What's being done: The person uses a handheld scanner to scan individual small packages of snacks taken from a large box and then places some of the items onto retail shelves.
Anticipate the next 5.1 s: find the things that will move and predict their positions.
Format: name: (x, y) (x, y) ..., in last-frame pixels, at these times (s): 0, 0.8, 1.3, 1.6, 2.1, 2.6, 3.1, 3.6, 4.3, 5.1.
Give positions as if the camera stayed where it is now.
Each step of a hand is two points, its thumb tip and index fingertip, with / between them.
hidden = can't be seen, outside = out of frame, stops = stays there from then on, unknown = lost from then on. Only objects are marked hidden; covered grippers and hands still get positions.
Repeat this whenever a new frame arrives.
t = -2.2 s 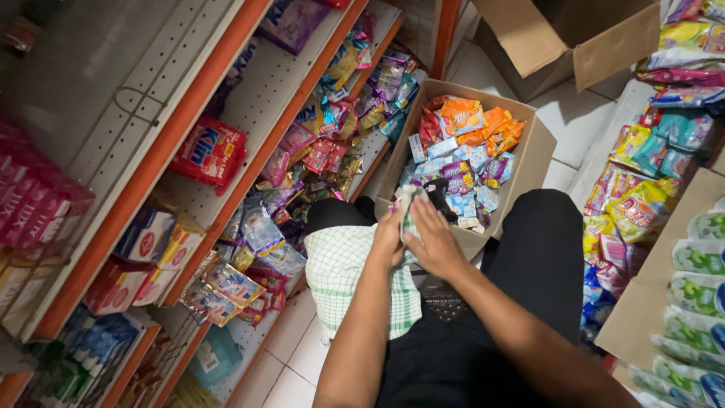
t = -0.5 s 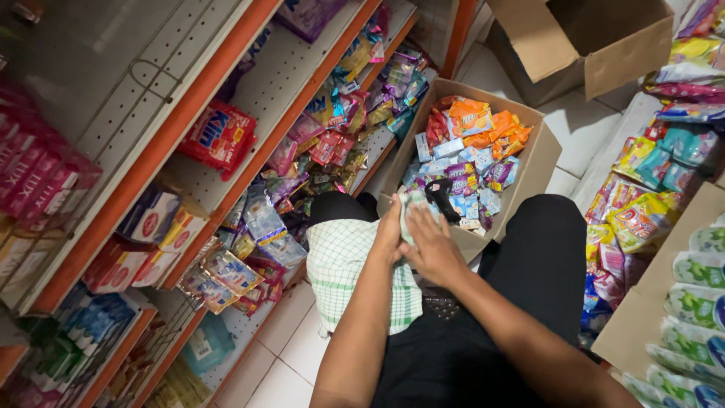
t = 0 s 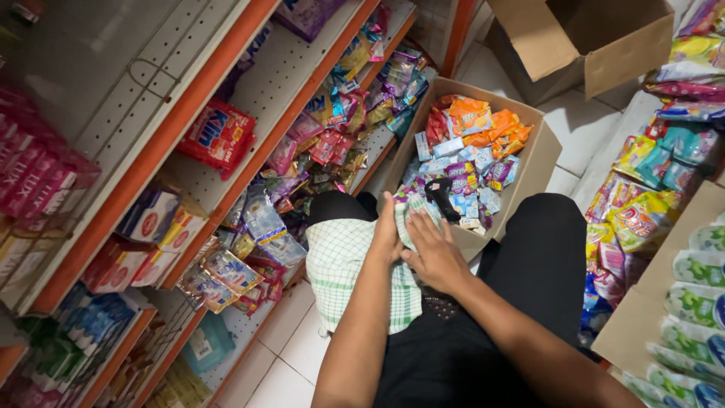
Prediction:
purple snack packet: (400, 201) (399, 209) (402, 211) (403, 213) (405, 216) (402, 213) (406, 219) (408, 216) (420, 225) (428, 228)
left hand: (387, 194)/(414, 196) (413, 208)/(417, 205) (418, 213)/(420, 208) (419, 212)/(420, 208) (419, 212)/(422, 209) (419, 211)/(419, 210) (417, 212)/(417, 208) (419, 213)/(419, 210) (426, 218)/(428, 214) (427, 223)/(426, 213)
right hand: (405, 251)/(409, 219) (426, 223)/(433, 211) (425, 224)/(431, 215) (429, 221)/(431, 216) (431, 220)/(431, 217) (428, 225)/(428, 223) (433, 221)/(436, 231) (437, 217)/(436, 222) (438, 214)/(440, 216) (453, 206)/(443, 214)

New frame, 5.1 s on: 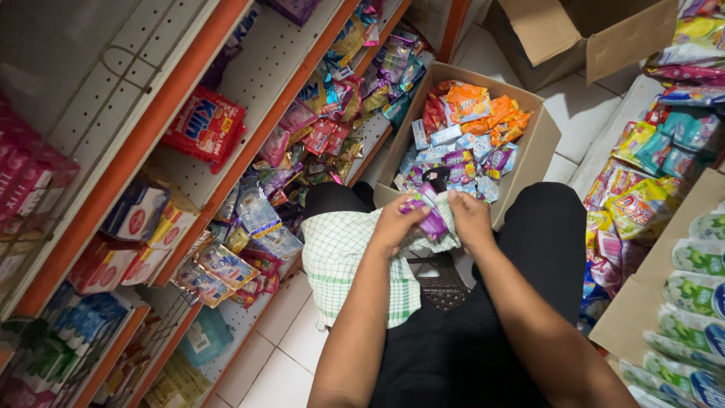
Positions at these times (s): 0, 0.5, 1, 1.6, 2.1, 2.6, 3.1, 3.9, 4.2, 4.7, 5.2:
purple snack packet: (426, 215) (428, 212) (425, 208) (422, 205) (417, 197) (415, 195) (421, 200) (406, 197) (417, 198) (429, 219) (418, 206)
left hand: (426, 211)/(424, 200) (419, 205)/(423, 200) (419, 204)/(423, 196) (414, 201)/(417, 192) (408, 196)/(412, 187) (405, 195)/(407, 186) (416, 205)/(414, 194) (411, 201)/(415, 194) (421, 206)/(423, 197) (432, 220)/(434, 208) (421, 208)/(428, 209)
right hand: (451, 193)/(441, 201) (447, 197)/(442, 200) (449, 195)/(444, 197) (447, 196)/(441, 198) (445, 197)/(437, 199) (446, 198)/(439, 198) (450, 195)/(443, 196) (432, 214)/(425, 202) (430, 212)/(427, 212) (447, 201)/(439, 203) (432, 208)/(428, 208)

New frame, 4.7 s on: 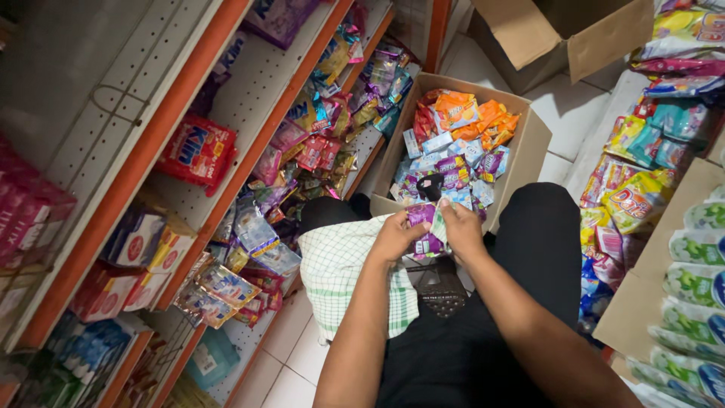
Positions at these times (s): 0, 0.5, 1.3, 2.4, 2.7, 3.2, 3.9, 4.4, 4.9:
purple snack packet: (424, 227) (413, 214) (407, 215) (413, 230) (420, 232) (396, 205) (395, 219) (382, 204) (382, 203)
left hand: (427, 227)/(428, 214) (415, 216)/(422, 216) (393, 205)/(404, 204) (416, 220)/(417, 211) (418, 222)/(421, 216) (380, 203)/(399, 203) (396, 206)/(404, 202) (388, 207)/(390, 196) (375, 201)/(386, 195)
right hand: (440, 206)/(433, 210) (426, 215)/(422, 215) (423, 220)/(417, 221) (426, 216)/(422, 214) (445, 200)/(435, 207) (391, 246)/(395, 214) (403, 232)/(414, 205) (391, 251)/(399, 215) (390, 244)/(401, 208)

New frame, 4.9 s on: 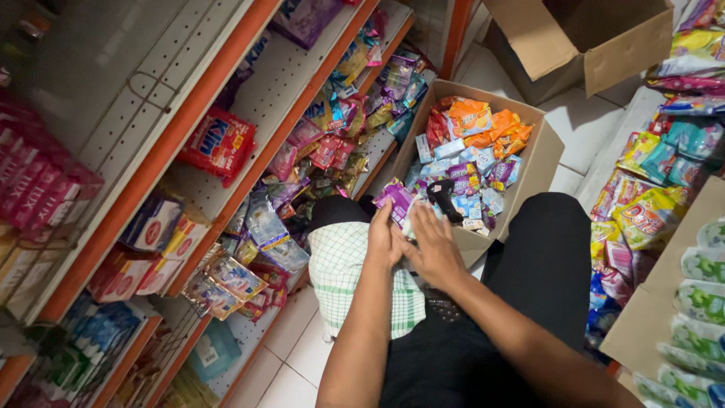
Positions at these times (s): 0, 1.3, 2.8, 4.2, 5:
purple snack packet: (395, 203) (390, 203) (395, 209) (414, 211) (421, 214)
left hand: (388, 200)/(399, 195) (375, 199)/(391, 190) (385, 199)/(391, 193) (393, 202)/(417, 201) (418, 207)/(423, 200)
right hand: (402, 243)/(414, 209) (402, 249)/(405, 217) (438, 215)/(437, 213) (408, 232)/(418, 199) (436, 219)/(432, 212)

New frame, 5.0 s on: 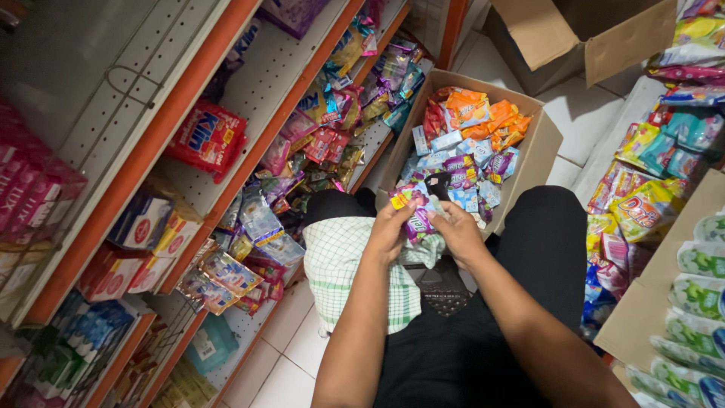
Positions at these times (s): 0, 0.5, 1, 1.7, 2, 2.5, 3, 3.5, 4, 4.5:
purple snack packet: (415, 211) (395, 198) (395, 194) (403, 204) (405, 200) (406, 199) (412, 213) (413, 209) (405, 206) (397, 193)
left hand: (412, 203)/(417, 196) (378, 190)/(393, 189) (370, 189)/(395, 185) (373, 193)/(399, 192) (384, 195)/(412, 194) (390, 195)/(416, 195) (392, 195)/(418, 197) (389, 196)/(416, 195) (372, 191)/(409, 185) (357, 195)/(390, 181)
right hand: (430, 216)/(427, 208) (406, 236)/(409, 209) (395, 241)/(401, 208) (401, 232)/(411, 200) (401, 236)/(409, 202) (403, 235)/(409, 202) (408, 229)/(416, 196) (410, 224)/(418, 192) (406, 230)/(416, 198) (396, 244)/(404, 210)

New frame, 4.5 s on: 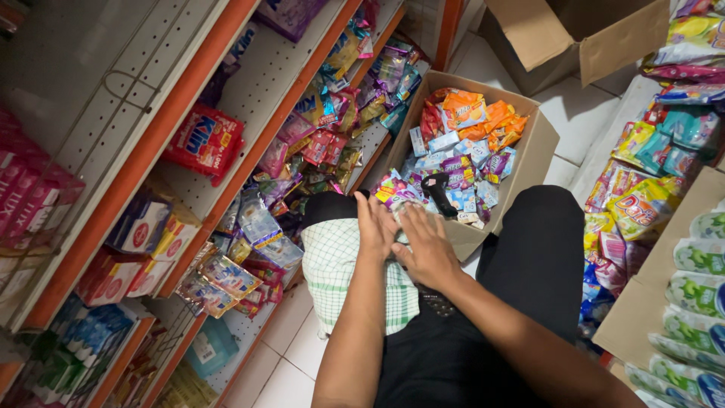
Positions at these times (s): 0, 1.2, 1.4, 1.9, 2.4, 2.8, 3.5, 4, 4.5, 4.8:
purple snack packet: (395, 194) (385, 197) (389, 200) (409, 212) (393, 209) (391, 212) (391, 211) (387, 203) (388, 201) (395, 202)
black handheld barcode scanner: (437, 190) (437, 190) (437, 190) (437, 190) (437, 190) (437, 190) (437, 190) (427, 181) (426, 173) (445, 200)
left hand: (355, 195)/(389, 181) (347, 193)/(376, 176) (353, 192)/(379, 178) (385, 193)/(405, 193) (373, 194)/(413, 199) (371, 193)/(411, 198) (380, 193)/(397, 189) (377, 192)/(396, 190) (360, 184)/(398, 182) (367, 182)/(404, 184)
right hand: (394, 245)/(402, 210) (394, 243)/(404, 209) (401, 236)/(412, 203) (424, 223)/(426, 216) (389, 250)/(396, 213) (386, 254)/(394, 216) (434, 220)/(441, 233) (423, 212)/(440, 194) (445, 190)/(440, 183) (453, 236)/(445, 224)

